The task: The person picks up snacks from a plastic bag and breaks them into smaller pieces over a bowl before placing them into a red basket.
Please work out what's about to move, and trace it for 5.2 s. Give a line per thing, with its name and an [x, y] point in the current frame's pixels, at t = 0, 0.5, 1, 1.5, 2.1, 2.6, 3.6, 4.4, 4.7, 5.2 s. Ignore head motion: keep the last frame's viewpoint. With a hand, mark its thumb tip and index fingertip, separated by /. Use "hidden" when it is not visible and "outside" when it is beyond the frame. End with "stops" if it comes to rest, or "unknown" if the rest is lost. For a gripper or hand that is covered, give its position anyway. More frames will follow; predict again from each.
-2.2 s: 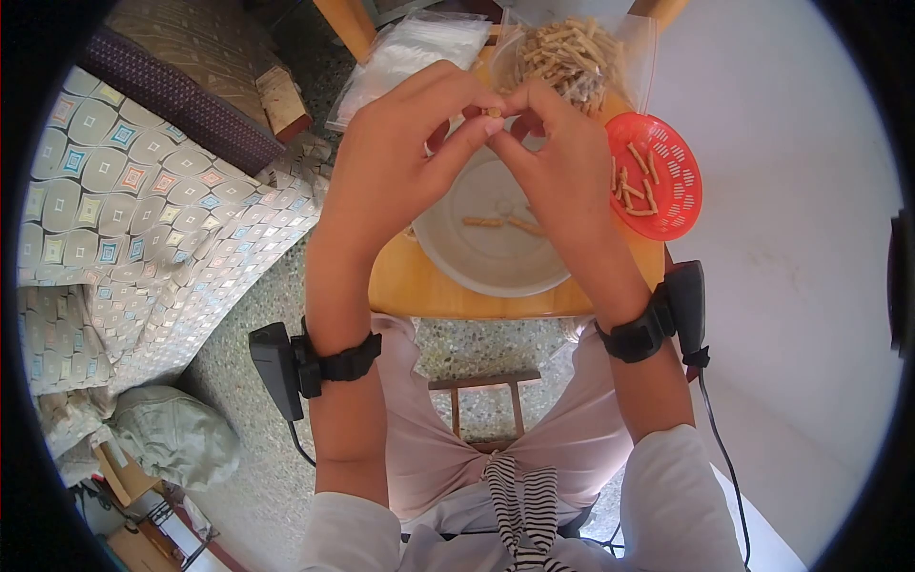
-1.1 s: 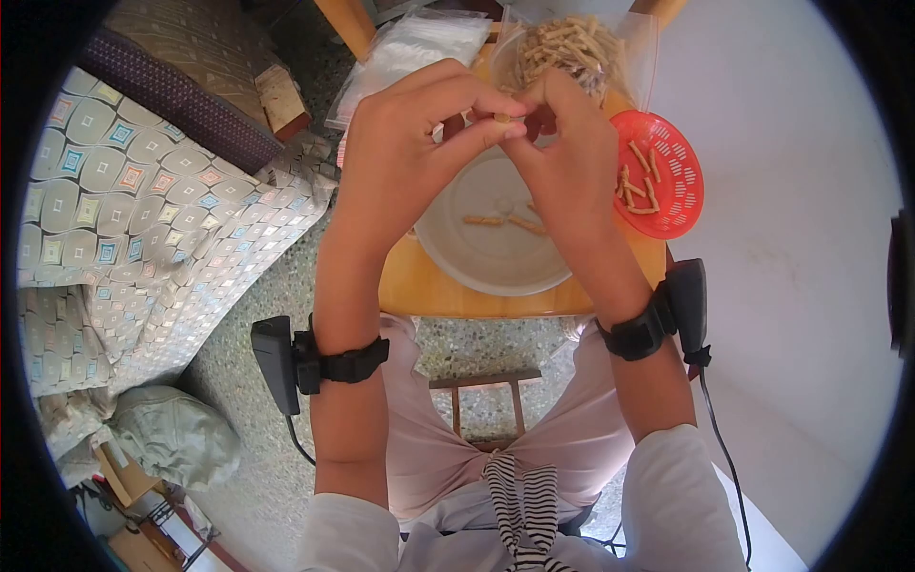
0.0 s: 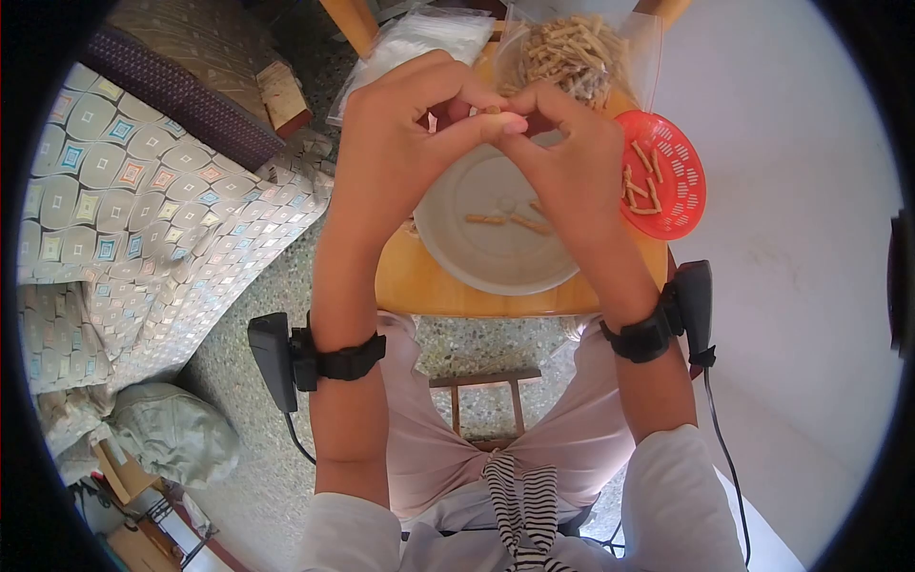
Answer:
tan snack stick: [485, 219] [485, 219] [485, 219] [478, 222] [497, 97] [486, 85] [499, 77] [481, 83] stops
left hand: [513, 125]/[491, 115] [484, 80]/[472, 87] [410, 120]/[382, 130] [414, 110]/[398, 103] [482, 114]/[484, 87] [472, 95]/[471, 75] [473, 74]/[456, 106] [451, 60]/[446, 132] [452, 54]/[446, 124] [450, 59]/[443, 117]
right hand: [485, 125]/[505, 113] [479, 118]/[480, 100] [457, 177]/[457, 147] [490, 227]/[485, 207] [487, 114]/[494, 85] [499, 109]/[502, 89] [526, 96]/[520, 76] [511, 105]/[509, 87] [501, 114]/[500, 92] [493, 114]/[497, 89]

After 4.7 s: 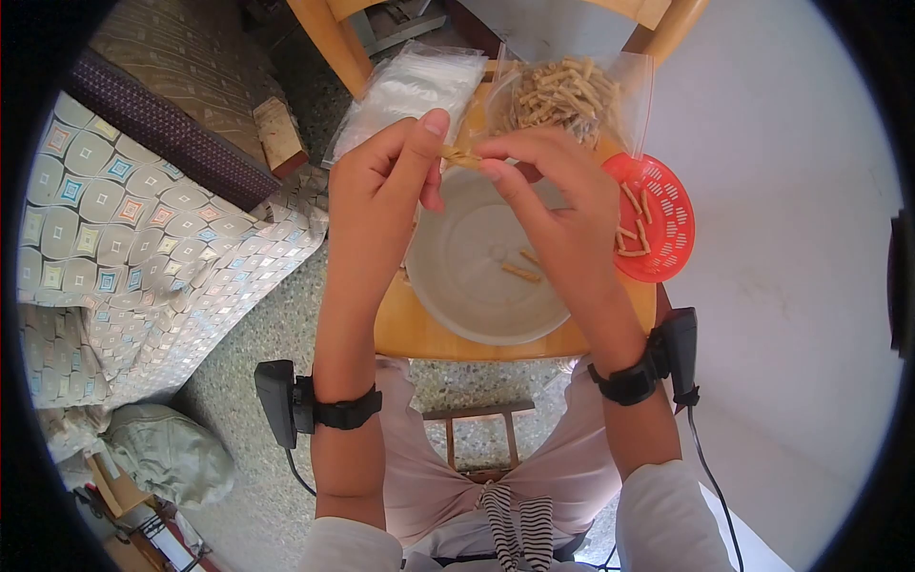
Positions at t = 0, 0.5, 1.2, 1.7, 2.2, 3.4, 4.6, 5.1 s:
tan snack stick: [460, 154] [465, 152] [444, 167] hidden hidden hidden hidden hidden
tan snack stick: [522, 273] [522, 273] [522, 273] hidden hidden [586, 274] [519, 236] [513, 242]
left hand: [439, 114]/[434, 182] [437, 117]/[432, 174] [433, 142]/[414, 157] [403, 188]/[386, 180] [420, 200]/[419, 185] [470, 302]/[472, 286] [504, 254]/[505, 229] [500, 249]/[494, 247]
right hand: [487, 174]/[486, 151] [479, 173]/[484, 146] [477, 187]/[481, 167] [518, 266]/[515, 233] [516, 246]/[511, 237] [568, 296]/[570, 280] [538, 242]/[544, 229] [529, 251]/[544, 240]

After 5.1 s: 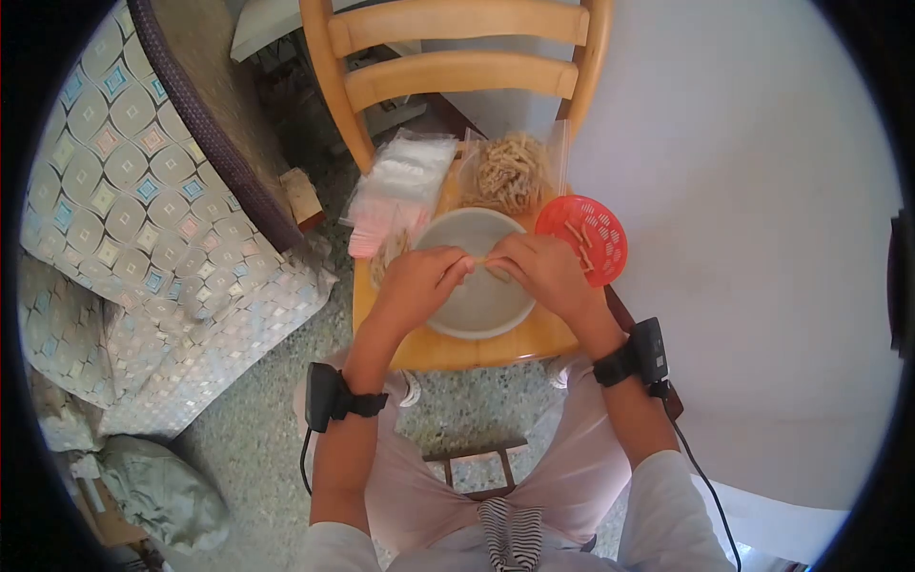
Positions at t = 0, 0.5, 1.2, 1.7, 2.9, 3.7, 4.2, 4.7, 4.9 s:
tan snack stick: [479, 263] [431, 240] hidden hidden hidden hidden hidden hidden hidden
tan snack stick: [499, 275] [492, 272] [483, 268] [488, 262] [444, 255] [451, 250] [447, 270] [450, 263] [452, 256]
left hand: [469, 266]/[466, 269] [417, 246]/[418, 233] [399, 232]/[388, 209] [415, 244]/[403, 199] [438, 265]/[437, 249] [426, 259]/[430, 246] [433, 276]/[431, 266] [442, 264]/[429, 269] [444, 261]/[434, 264]
right hand: [491, 269]/[501, 260] [478, 268]/[480, 250] [487, 263]/[483, 255] [483, 266]/[486, 255] [468, 269]/[460, 255] [449, 265]/[457, 252] [446, 279]/[452, 262] [452, 273]/[459, 260] [458, 269]/[463, 255]

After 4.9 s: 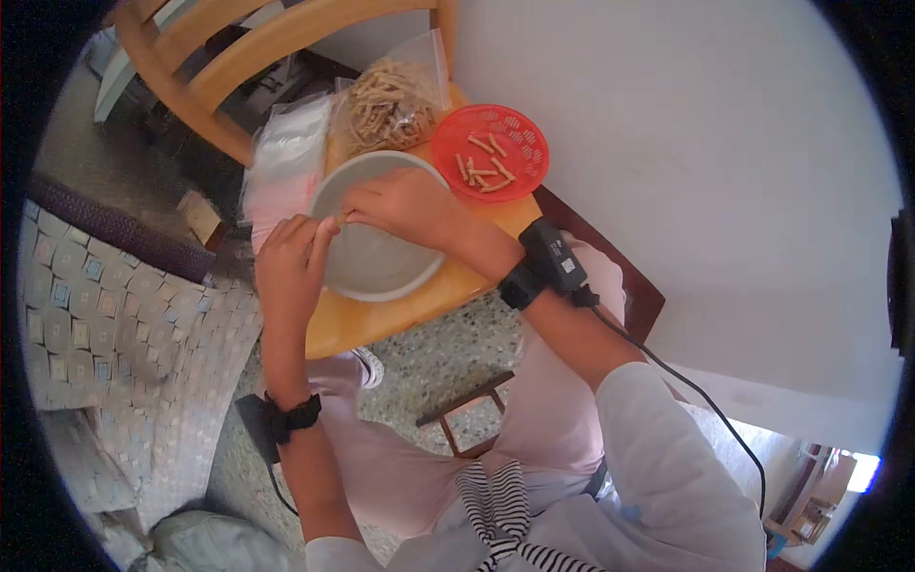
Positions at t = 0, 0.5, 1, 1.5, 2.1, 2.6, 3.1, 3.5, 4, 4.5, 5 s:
small clear bag of snack sticks: [286, 258] [286, 258] [286, 258] [286, 258] [286, 258] [286, 258] [284, 263] [289, 257] [295, 251] [293, 219] [312, 183]
left hand: [332, 228]/[327, 234] [328, 228]/[322, 212] [350, 229]/[345, 213] [327, 225]/[321, 209] [266, 233]/[254, 234] [272, 248]/[263, 242] [279, 245]/[276, 232] [311, 299]/[285, 230] [319, 263]/[298, 232] [310, 230]/[272, 168] [299, 206]/[288, 185]
right hand: [351, 230]/[353, 213] [350, 222]/[349, 207] [350, 225]/[339, 205] [343, 223]/[340, 204] [392, 264]/[389, 240] [306, 265]/[321, 246] [304, 244]/[312, 238] [312, 230]/[319, 226] [306, 241]/[312, 232] [298, 261]/[302, 166] [321, 186]/[332, 142]

